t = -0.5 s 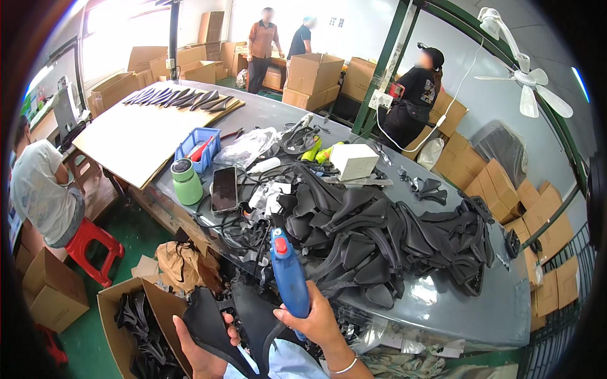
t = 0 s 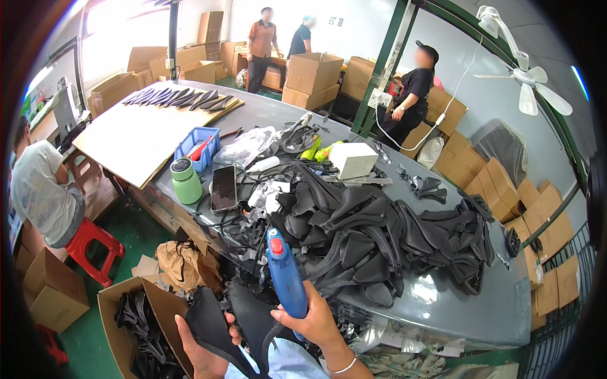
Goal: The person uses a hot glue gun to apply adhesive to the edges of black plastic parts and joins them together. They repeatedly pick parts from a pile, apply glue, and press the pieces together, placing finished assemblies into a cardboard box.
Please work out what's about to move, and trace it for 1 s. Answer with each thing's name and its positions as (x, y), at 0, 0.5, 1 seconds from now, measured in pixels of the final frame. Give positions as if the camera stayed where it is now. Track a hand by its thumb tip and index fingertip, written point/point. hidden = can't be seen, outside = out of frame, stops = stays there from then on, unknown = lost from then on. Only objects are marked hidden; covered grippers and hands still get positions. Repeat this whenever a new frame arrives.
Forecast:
blue handheld glue gun: (286, 277) (290, 277) (278, 295)
black Y-shaped plastic part: (209, 323) (206, 324) (199, 302)
left hand: (174, 315)/(220, 313) (171, 315)/(212, 308) (160, 301)/(204, 284)
right hand: (276, 313)/(288, 292) (278, 312)/(290, 292) (268, 332)/(286, 309)

